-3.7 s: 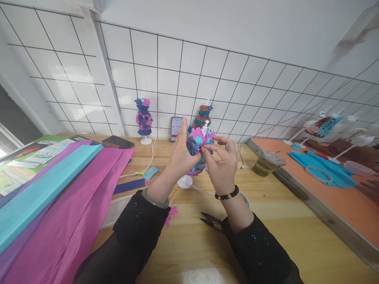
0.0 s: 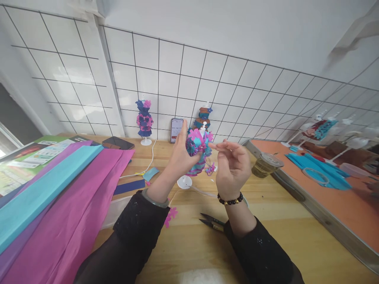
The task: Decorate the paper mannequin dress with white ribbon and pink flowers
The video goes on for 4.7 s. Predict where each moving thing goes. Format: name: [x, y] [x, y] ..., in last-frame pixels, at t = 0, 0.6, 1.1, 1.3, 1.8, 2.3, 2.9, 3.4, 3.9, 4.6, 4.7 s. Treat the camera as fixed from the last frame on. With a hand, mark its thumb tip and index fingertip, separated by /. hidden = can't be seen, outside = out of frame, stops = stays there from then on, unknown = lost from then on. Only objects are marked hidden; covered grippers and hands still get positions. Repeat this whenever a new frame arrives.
right hand: [222, 154]/[226, 147] [245, 145]/[239, 138] [224, 181]/[226, 200] [211, 196]/[215, 214] [204, 202]/[201, 205] [194, 210]/[196, 205] [201, 201]/[198, 204] [226, 174]/[220, 172] [222, 172]/[215, 169] [216, 174]/[209, 172] [213, 175]/[209, 175]

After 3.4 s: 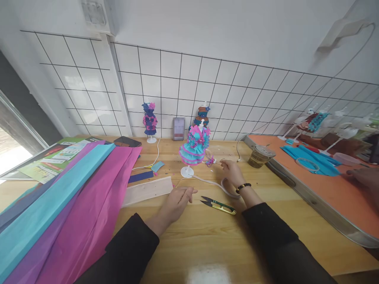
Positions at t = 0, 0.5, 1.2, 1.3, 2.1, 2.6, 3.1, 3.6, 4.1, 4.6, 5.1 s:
left hand: [192, 188]/[193, 204] [192, 189]/[191, 206] [192, 188]/[191, 206] [192, 188]/[191, 206] [192, 188]/[191, 206] [191, 187]/[191, 206] [191, 188]/[191, 206] [191, 188]/[190, 206] [189, 186]/[190, 205] [186, 184]/[183, 193] [169, 172]/[170, 187]
right hand: [224, 164]/[218, 163] [220, 164]/[214, 162] [214, 165]/[209, 164] [212, 166]/[209, 167] [211, 167]/[212, 169] [213, 168]/[208, 167] [210, 169]/[208, 169] [209, 169]/[209, 169] [208, 165]/[207, 166] [213, 157]/[216, 170] [213, 172]/[208, 173]

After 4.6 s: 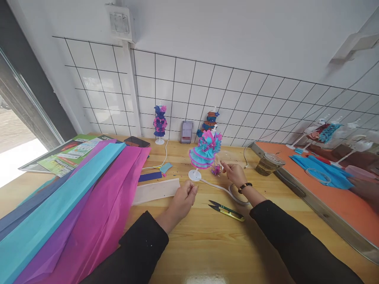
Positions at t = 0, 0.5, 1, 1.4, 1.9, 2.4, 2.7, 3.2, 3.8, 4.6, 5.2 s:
left hand: [197, 186]/[194, 195] [180, 174]/[180, 189] [180, 173]/[179, 177] [179, 173]/[178, 181] [180, 173]/[178, 191] [175, 171]/[176, 180] [183, 176]/[179, 175] [178, 172]/[181, 179] [176, 171]/[179, 188] [183, 176]/[184, 174] [178, 171]/[181, 183]
right hand: [222, 162]/[224, 175] [223, 177]/[216, 178] [219, 184]/[217, 179] [222, 181]/[218, 185] [219, 185]/[217, 183] [223, 181]/[220, 176] [221, 182]/[219, 177] [224, 180]/[220, 179] [221, 182]/[220, 183] [220, 182]/[219, 184] [221, 184]/[217, 180]

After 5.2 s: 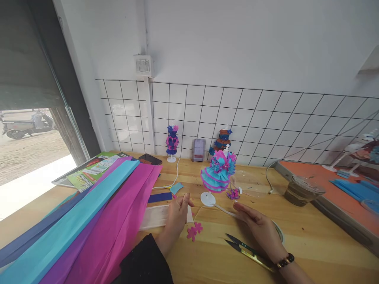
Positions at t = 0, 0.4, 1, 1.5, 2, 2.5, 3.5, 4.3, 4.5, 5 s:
left hand: [189, 193]/[192, 207] [186, 193]/[190, 209] [188, 194]/[185, 191] [190, 194]/[191, 194] [187, 193]/[191, 195] [188, 193]/[191, 196] [183, 191]/[191, 196] [187, 195]/[188, 190] [189, 195]/[191, 196] [191, 194]/[192, 210]
right hand: [241, 213]/[235, 207] [240, 210]/[240, 217] [237, 215]/[229, 209] [219, 209]/[210, 203] [208, 205]/[206, 206] [208, 202]/[205, 200] [211, 206]/[207, 203] [231, 222]/[226, 224] [227, 222]/[228, 229] [232, 218]/[224, 211]

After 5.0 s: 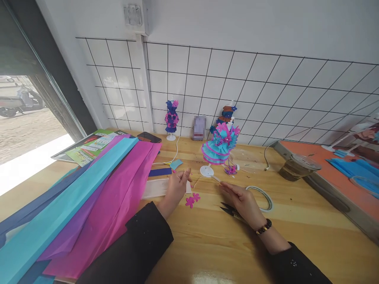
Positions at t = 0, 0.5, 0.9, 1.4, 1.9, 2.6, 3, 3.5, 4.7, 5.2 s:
left hand: [190, 169]/[190, 182] [192, 173]/[188, 182] [195, 182]/[196, 183] [193, 177]/[195, 176] [193, 177]/[195, 177] [193, 176]/[195, 177] [192, 174]/[193, 174] [192, 175]/[194, 175] [192, 176]/[195, 180] [192, 176]/[194, 180]
right hand: [227, 190]/[220, 184] [227, 190]/[225, 195] [228, 188]/[221, 186] [225, 192]/[220, 187] [225, 190]/[224, 199] [228, 188]/[226, 199] [232, 186]/[228, 194] [229, 149]/[228, 137] [224, 124]/[227, 117] [225, 125]/[229, 117]

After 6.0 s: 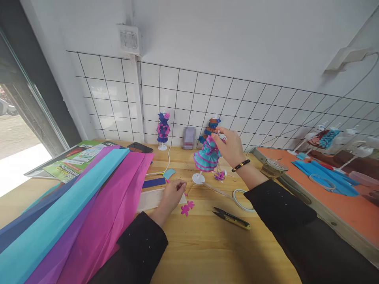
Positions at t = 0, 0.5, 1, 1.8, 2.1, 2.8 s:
right hand: [214, 135]/[214, 130] [226, 138]/[214, 129] [223, 139]/[214, 129] [221, 133]/[216, 131] [223, 131]/[218, 129] [215, 126]/[209, 125]

